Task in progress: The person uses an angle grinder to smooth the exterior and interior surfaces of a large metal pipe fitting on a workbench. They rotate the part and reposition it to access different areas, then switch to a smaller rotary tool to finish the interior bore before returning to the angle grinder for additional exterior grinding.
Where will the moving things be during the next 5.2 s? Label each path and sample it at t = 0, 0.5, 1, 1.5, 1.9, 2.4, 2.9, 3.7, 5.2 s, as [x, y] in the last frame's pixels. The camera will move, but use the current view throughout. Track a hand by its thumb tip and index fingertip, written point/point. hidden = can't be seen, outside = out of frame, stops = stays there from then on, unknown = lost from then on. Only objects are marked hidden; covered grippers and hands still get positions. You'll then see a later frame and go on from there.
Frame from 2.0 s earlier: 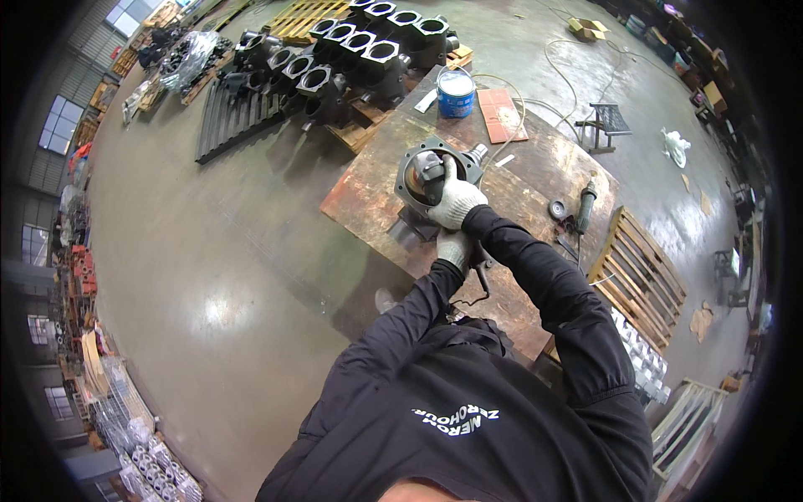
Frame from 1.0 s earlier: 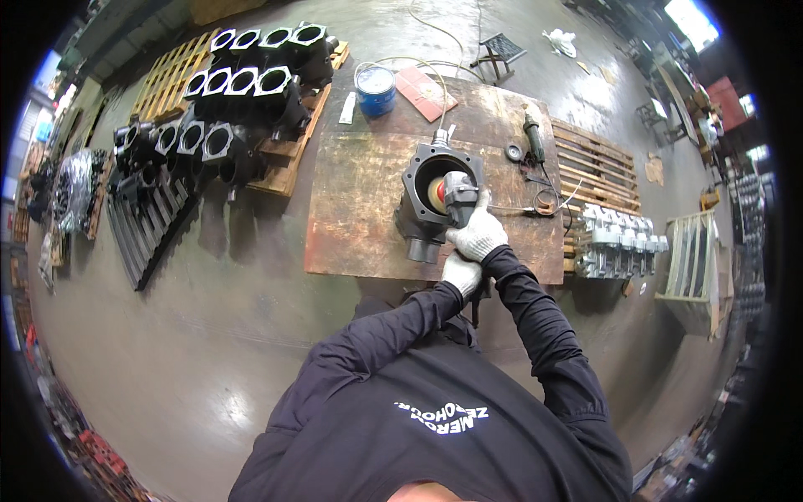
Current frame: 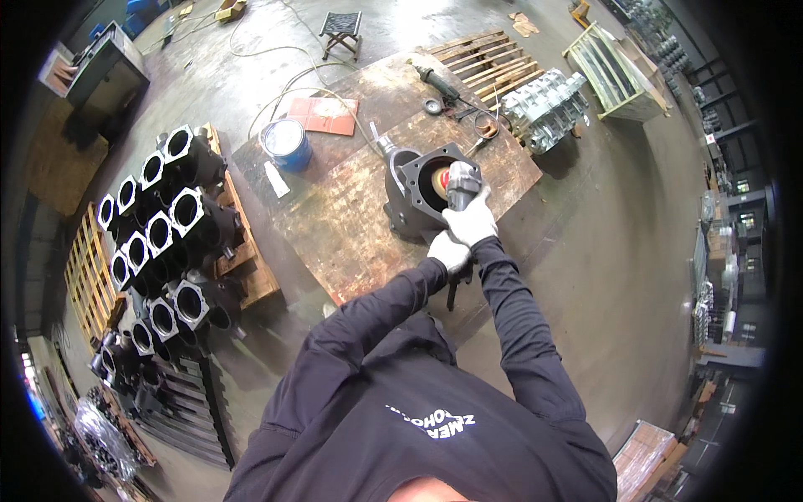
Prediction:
angle grinder with red cup brush: [462, 201] [466, 199] [462, 208] [465, 209] [467, 216] [463, 213] [465, 215] [468, 218] [472, 222]
left hand: [474, 237]/[470, 233] [469, 241]/[469, 241] [461, 253]/[465, 248] [462, 260]/[465, 250] [463, 264]/[466, 256] [461, 253]/[465, 250] [465, 255]/[466, 252] [465, 268]/[470, 256] [477, 273]/[475, 264]
right hand: [448, 214]/[492, 181] [446, 210]/[497, 192] [444, 217]/[498, 202] [446, 218]/[501, 198] [446, 224]/[501, 203] [445, 219]/[499, 205] [446, 221]/[500, 207] [448, 227]/[504, 209] [450, 235]/[502, 203]

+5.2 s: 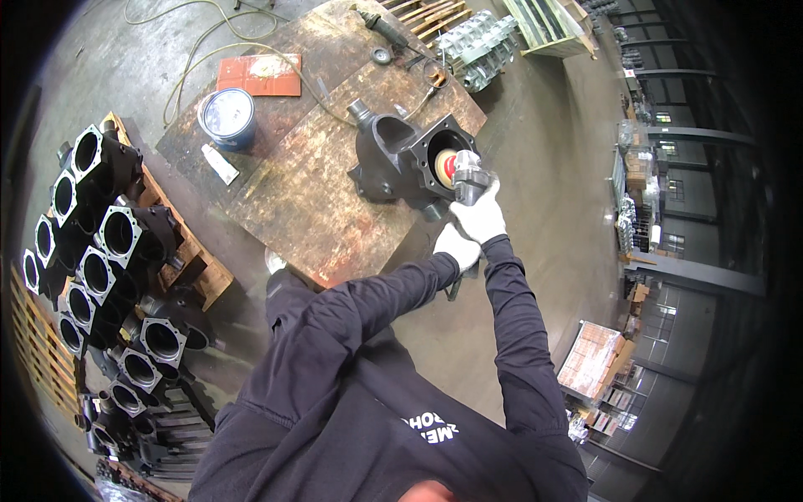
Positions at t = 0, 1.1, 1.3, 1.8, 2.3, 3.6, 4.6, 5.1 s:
angle grinder with red cup brush: [468, 191] [468, 181] [466, 178] [456, 170] [460, 180] [506, 214] [514, 249] [505, 192]
left hand: [479, 238]/[470, 227] [477, 227]/[473, 221] [475, 222]/[469, 216] [465, 210]/[462, 207] [475, 220]/[475, 214] [499, 267]/[479, 240] [409, 221]/[384, 217] [432, 207]/[395, 203]
right hand: [453, 207]/[498, 174] [455, 195]/[500, 169] [453, 191]/[499, 165] [442, 182]/[485, 154] [448, 195]/[488, 162] [496, 218]/[525, 205] [520, 232]/[517, 233] [507, 174]/[505, 178]

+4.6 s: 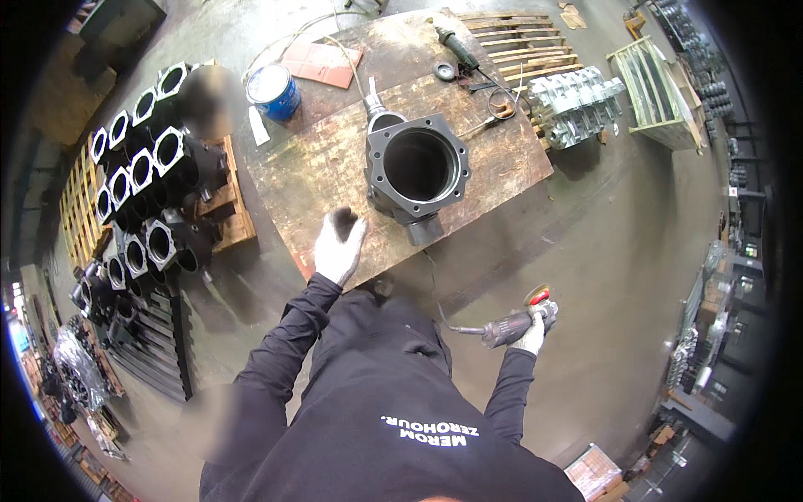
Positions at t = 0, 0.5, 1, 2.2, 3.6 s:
angle grinder with red cup brush: [517, 325] [536, 255] [538, 224] [539, 178] [507, 165]
large dark metal pipe fitting: [413, 168] [403, 184] [398, 193] [399, 153] [406, 161]
left hand: [364, 223]/[347, 211] [394, 217]/[360, 200] [402, 222]/[353, 217] [386, 155]/[346, 156] [391, 163]/[349, 174]
right hand: [531, 307]/[530, 308] [544, 233]/[544, 239] [534, 201]/[544, 210] [529, 170]/[554, 151] [501, 173]/[514, 151]

